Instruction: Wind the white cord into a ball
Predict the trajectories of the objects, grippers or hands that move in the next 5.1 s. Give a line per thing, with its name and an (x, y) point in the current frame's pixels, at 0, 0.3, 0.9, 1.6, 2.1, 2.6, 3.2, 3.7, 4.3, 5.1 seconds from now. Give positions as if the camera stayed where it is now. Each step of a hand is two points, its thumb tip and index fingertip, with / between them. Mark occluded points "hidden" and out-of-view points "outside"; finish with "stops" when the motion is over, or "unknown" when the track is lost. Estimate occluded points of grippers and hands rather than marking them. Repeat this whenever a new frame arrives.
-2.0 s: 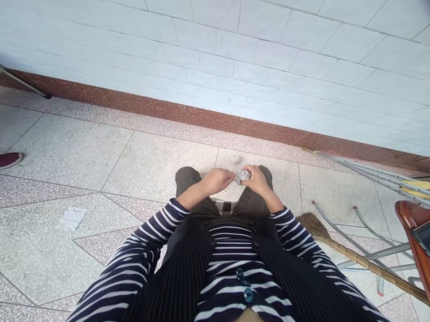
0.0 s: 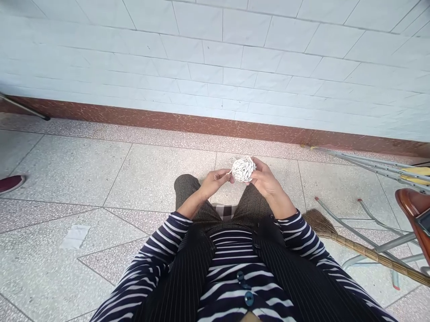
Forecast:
ball of white cord: (243, 169) (245, 176) (251, 171) (232, 168) (237, 157) (248, 143) (231, 172) (245, 142) (235, 174) (230, 184)
left hand: (232, 176)/(234, 179) (228, 171)/(229, 172) (215, 170)/(218, 173) (234, 167)/(235, 168) (226, 176)/(227, 181) (227, 179)/(221, 189) (227, 162)/(229, 165) (227, 172)/(224, 178) (226, 168)/(227, 174) (227, 173)/(226, 176)
right hand: (246, 174)/(245, 163) (249, 181)/(245, 169) (257, 178)/(251, 163) (233, 179)/(236, 163) (238, 161)/(239, 149) (246, 146)/(251, 138) (236, 177)/(231, 165) (243, 149)/(246, 136) (240, 181)/(236, 166) (235, 188)/(230, 178)

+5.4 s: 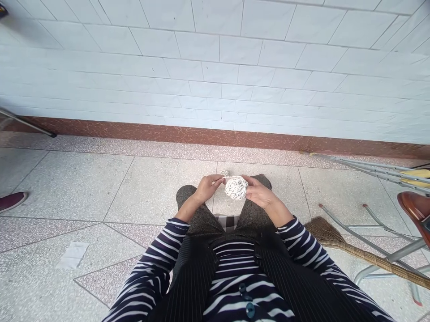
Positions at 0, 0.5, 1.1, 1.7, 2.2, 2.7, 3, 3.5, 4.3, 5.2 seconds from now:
ball of white cord: (236, 188) (241, 167) (232, 200) (247, 163) (234, 196) (241, 176) (240, 173) (236, 201) (240, 184) (244, 177)
left hand: (225, 180)/(226, 186) (230, 189)/(228, 195) (231, 188)/(232, 190) (230, 191)/(226, 199) (229, 188)/(229, 191) (229, 191)/(224, 200) (234, 194)/(229, 200) (234, 188)/(233, 190) (231, 186)/(227, 192) (222, 181)/(226, 182)
right hand: (240, 191)/(236, 180) (238, 175)/(242, 163) (235, 204)/(229, 195) (245, 170)/(249, 158) (236, 198)/(232, 191) (243, 179)/(242, 172) (237, 177)/(244, 169) (240, 201)/(233, 194) (239, 188)/(242, 180) (250, 180)/(245, 167)

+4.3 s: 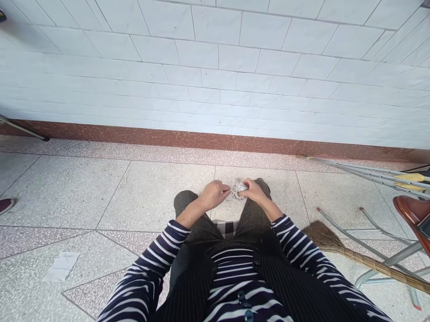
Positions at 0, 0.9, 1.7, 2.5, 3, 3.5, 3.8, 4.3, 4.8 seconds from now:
ball of white cord: (239, 190) (244, 183) (234, 190) (254, 166) (232, 202) (249, 167) (231, 204) (244, 179) (229, 203)
left hand: (231, 191)/(227, 198) (222, 187)/(226, 188) (238, 193)/(238, 190) (229, 204)/(223, 213) (227, 191)/(226, 198) (229, 200)/(224, 209) (228, 192)/(226, 198) (224, 195)/(222, 203) (229, 191)/(227, 196)
right hand: (239, 193)/(242, 186) (250, 186)/(245, 173) (236, 194)/(232, 180) (248, 172)/(255, 160) (237, 208)/(231, 194) (245, 176)/(251, 165) (236, 207)/(232, 196) (247, 186)/(246, 168) (231, 205)/(230, 195)

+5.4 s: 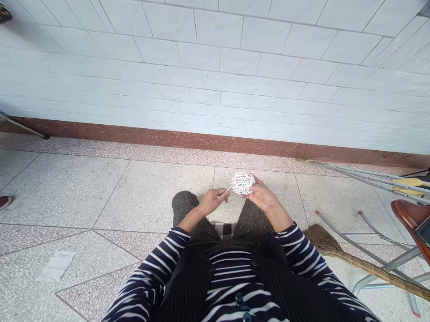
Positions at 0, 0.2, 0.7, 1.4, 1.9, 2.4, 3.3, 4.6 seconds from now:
ball of white cord: (243, 183) (242, 181) (237, 189) (237, 197) (246, 191) (235, 192) (254, 172) (250, 170)
left hand: (229, 194)/(227, 202) (231, 196)/(229, 203) (230, 198)/(228, 204) (228, 194)/(233, 195) (220, 192)/(222, 195) (223, 192)/(227, 185) (225, 203)/(226, 206) (227, 201)/(223, 209)
right hand: (246, 189)/(244, 177) (247, 185)/(246, 173) (236, 197)/(236, 184) (244, 203)/(236, 187) (252, 196)/(241, 178) (241, 200)/(234, 182) (253, 175)/(255, 165) (245, 177)/(251, 166)

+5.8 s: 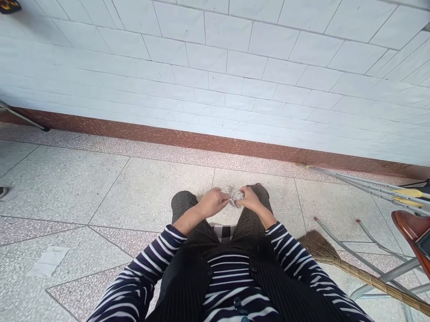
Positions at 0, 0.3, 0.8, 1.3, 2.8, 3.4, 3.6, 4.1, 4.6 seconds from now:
ball of white cord: (236, 198) (233, 207) (245, 180) (236, 199) (252, 185) (233, 213) (239, 203) (242, 193) (236, 201)
right hand: (236, 203)/(237, 192) (238, 214)/(233, 201) (241, 185)/(248, 177) (239, 204)/(238, 193) (255, 189)/(248, 180) (238, 213)/(231, 206) (245, 209)/(237, 196) (239, 195)/(244, 185) (243, 207)/(236, 188)

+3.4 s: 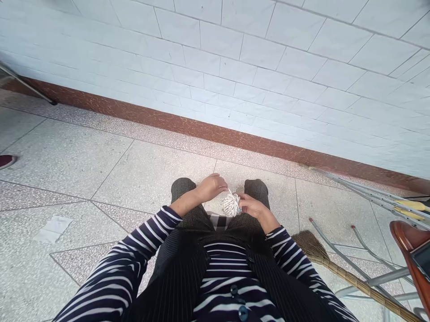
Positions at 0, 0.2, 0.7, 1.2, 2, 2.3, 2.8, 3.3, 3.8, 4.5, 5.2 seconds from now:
ball of white cord: (231, 205) (239, 196) (243, 186) (236, 194) (230, 205) (250, 180) (232, 196) (244, 179) (227, 201) (250, 175) (232, 190)
left hand: (228, 189)/(226, 193) (228, 190)/(227, 195) (230, 195)/(223, 201) (225, 191)/(220, 200) (228, 192)/(223, 196) (228, 190)/(223, 197) (229, 187)/(225, 193) (226, 189)/(222, 197) (229, 191)/(226, 194) (225, 189)/(220, 197) (225, 179)/(225, 184)
right hand: (237, 205)/(231, 197) (245, 202)/(237, 189) (239, 188)/(245, 179) (242, 200)/(237, 180) (235, 209)/(229, 195) (253, 186)/(248, 176) (234, 201)/(234, 188) (248, 189)/(247, 169) (232, 203)/(229, 193) (252, 182)/(251, 162) (240, 195)/(235, 184)

